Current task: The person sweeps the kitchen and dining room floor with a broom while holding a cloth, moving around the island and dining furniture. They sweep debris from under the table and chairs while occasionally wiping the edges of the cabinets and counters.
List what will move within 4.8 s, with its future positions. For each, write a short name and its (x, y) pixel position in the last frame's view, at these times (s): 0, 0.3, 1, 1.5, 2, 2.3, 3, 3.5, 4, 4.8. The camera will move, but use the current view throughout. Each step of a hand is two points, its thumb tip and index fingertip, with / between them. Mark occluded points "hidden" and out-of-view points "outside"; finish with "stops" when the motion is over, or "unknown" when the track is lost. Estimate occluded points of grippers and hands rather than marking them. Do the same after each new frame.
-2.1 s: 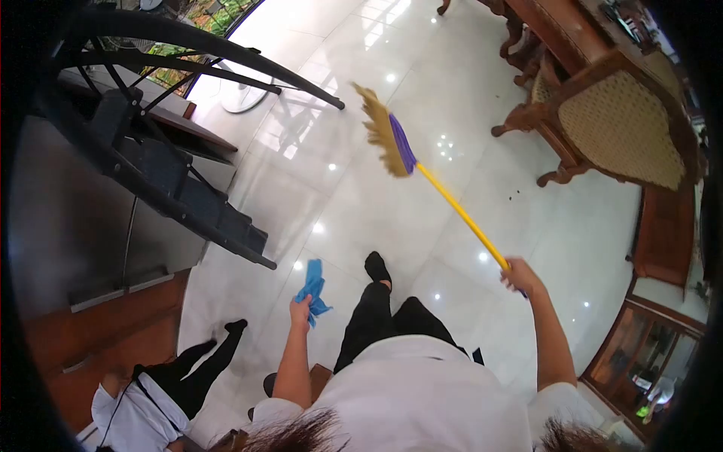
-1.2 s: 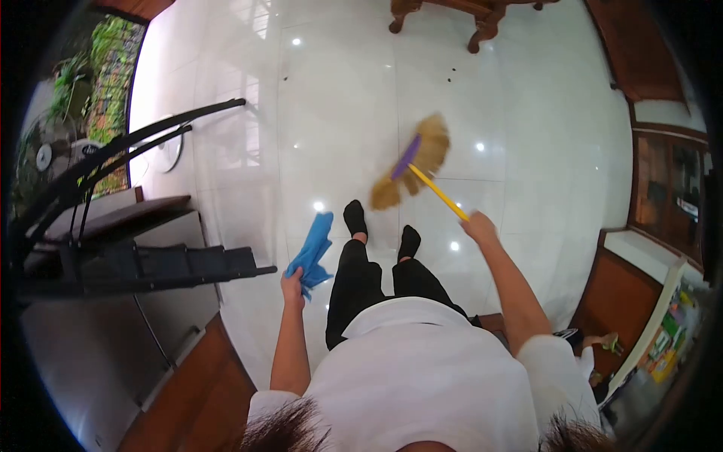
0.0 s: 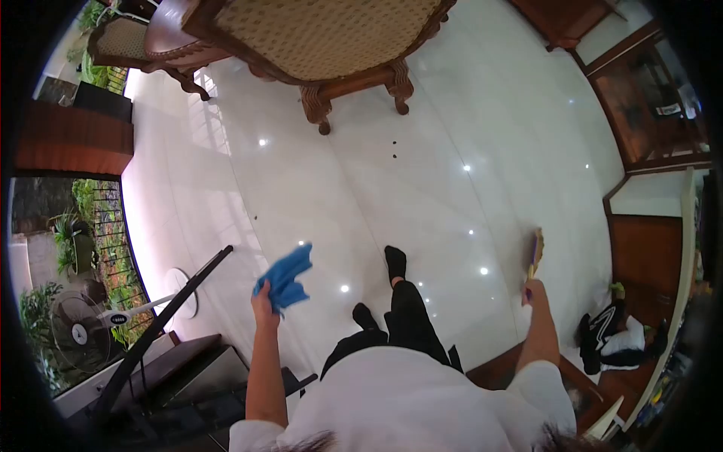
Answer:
yellow-handled straw broom: (533, 262) (490, 169) (267, 207) (504, 231) (324, 215) (227, 208) (363, 271) (280, 198) (555, 327) (397, 184)
blue cloth: (286, 278) (291, 309) (255, 322) (251, 322) (283, 327) (267, 346) (244, 330) (235, 305) (269, 278) (336, 274)
left hand: (268, 279)/(272, 274) (279, 299)/(283, 297) (245, 313)/(250, 309) (244, 315)/(247, 313) (272, 329)/(276, 326) (260, 340)/(262, 336) (239, 329)/(241, 326) (228, 293)/(231, 291) (260, 270)/(266, 266) (325, 259)/(332, 257)
right hand: (526, 279)/(527, 285) (475, 204)/(474, 209) (331, 261)/(329, 254) (525, 279)/(531, 285) (312, 264)/(315, 261) (254, 227)/(261, 226) (400, 303)/(410, 317) (366, 256)/(381, 257) (556, 365)/(559, 368) (406, 228)/(409, 230)

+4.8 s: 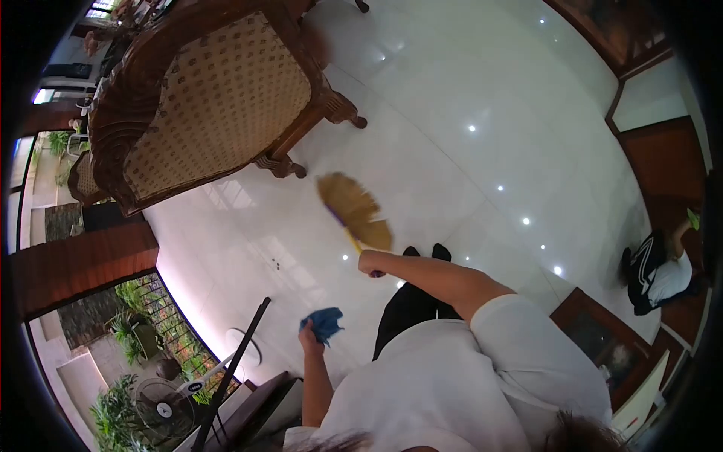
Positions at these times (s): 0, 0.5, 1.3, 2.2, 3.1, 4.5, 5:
yellow-handled straw broom: (349, 232) (494, 180) (529, 64) (337, 59) (439, 38) (366, 360) (368, 357)
blue cloth: (324, 324) (305, 258) (370, 115) (371, 136) (374, 168) (470, 344) (451, 367)
left hand: (311, 316)/(317, 312) (279, 248)/(298, 240) (346, 113)/(358, 118) (347, 136)/(359, 143) (350, 176)/(361, 175) (460, 357)/(457, 349) (447, 381)/(449, 373)
right hand: (370, 268)/(373, 268) (585, 261)/(587, 255) (514, 86)/(516, 85) (382, 82)/(381, 78) (496, 53)/(497, 53) (371, 311)/(369, 306) (358, 337)/(356, 333)

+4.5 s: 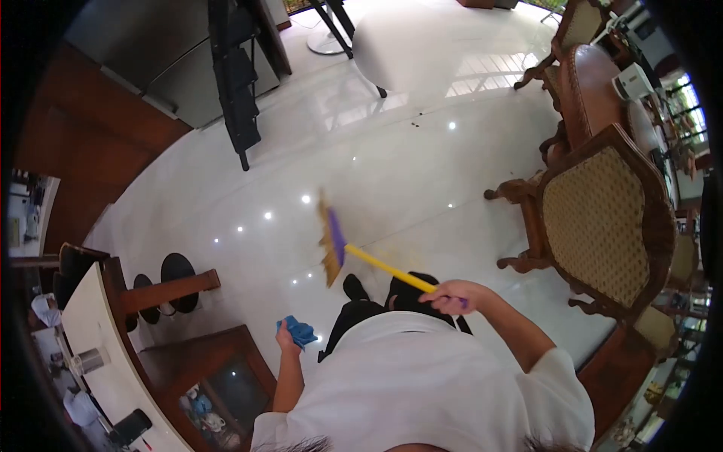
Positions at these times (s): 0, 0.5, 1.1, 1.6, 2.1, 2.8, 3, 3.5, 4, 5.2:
yellow-handled straw broom: (352, 250) (318, 218) (450, 69) (472, 49) (491, 103) (434, 54) (353, 74) (290, 77) (337, 59) (457, 30)
blue cloth: (298, 331) (288, 317) (349, 188) (332, 193) (365, 141) (350, 195) (336, 191) (297, 225) (307, 191) (355, 150)
left hand: (284, 317)/(293, 315) (271, 311)/(276, 311) (331, 189)/(338, 199) (316, 176)/(324, 181) (349, 129)/(356, 137) (332, 183)/(338, 187) (317, 190)/(323, 195) (282, 223)/(290, 224) (294, 187)/(300, 195) (341, 141)/(349, 141)
right hand: (428, 293)/(434, 294) (345, 215)/(352, 215) (484, 67)/(487, 67) (499, 86)/(497, 84) (511, 130)/(511, 129) (499, 83)/(492, 82) (441, 80)/(435, 82) (313, 78)/(314, 78) (361, 75)/(359, 77) (500, 56)/(496, 54)

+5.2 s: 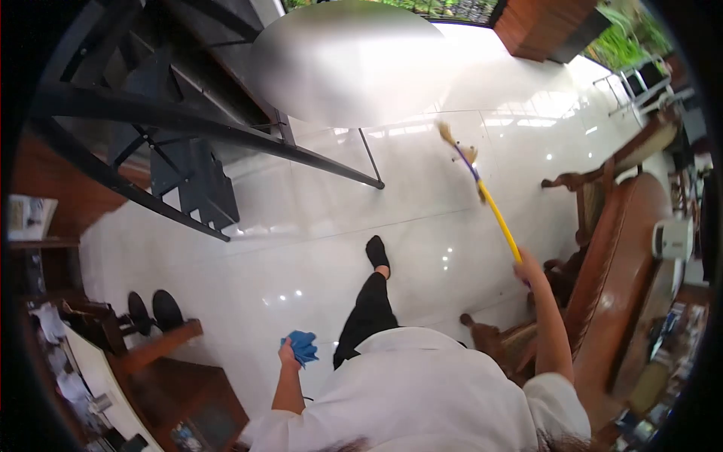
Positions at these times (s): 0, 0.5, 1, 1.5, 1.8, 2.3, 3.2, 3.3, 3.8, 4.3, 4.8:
yellow-handled straw broom: (480, 184) (430, 155) (411, 109) (437, 71) (485, 57) (500, 131) (534, 165) (533, 158) (533, 154) (526, 222) (507, 191)
blue cloth: (302, 346) (315, 239) (335, 279) (386, 276) (378, 266) (365, 231) (396, 198) (399, 190) (343, 175) (317, 184) (303, 201)
black step ladder: (169, 141) (169, 141) (169, 141) (169, 141) (169, 141) (169, 141) (169, 141) (169, 141) (169, 141) (272, 124) (191, 157)
left hand: (290, 333)/(299, 331) (296, 240)/(306, 242) (315, 266)/(321, 265) (364, 281)/(371, 280) (360, 254)/(367, 253) (348, 221)/(355, 224) (381, 187)/(383, 191) (382, 180)/(385, 184) (331, 144)/(331, 155) (311, 155)/(316, 160) (299, 191)/(293, 194)
right hand: (519, 259)/(516, 248) (471, 171)/(477, 172) (429, 90)/(430, 82) (466, 61)/(470, 61) (508, 71)/(512, 73) (541, 159)/(539, 159) (566, 193)/(566, 193) (559, 188)/(559, 187) (552, 218)/(553, 219) (529, 279)/(529, 279) (525, 273)/(525, 273)

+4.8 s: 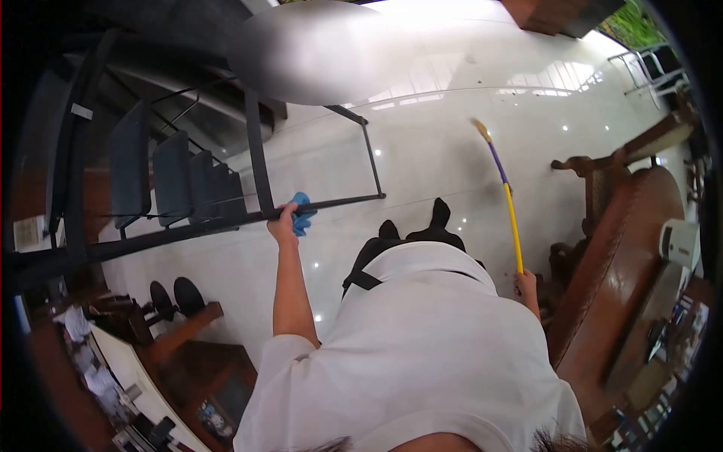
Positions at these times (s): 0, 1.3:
yellow-handled straw broom: (507, 190) (426, 99)
blue cloth: (300, 214) (351, 294)
black step ladder: (192, 175) (227, 193)
left hand: (295, 205)/(291, 207) (340, 286)/(339, 290)
right hand: (519, 274)/(519, 274) (479, 124)/(485, 127)

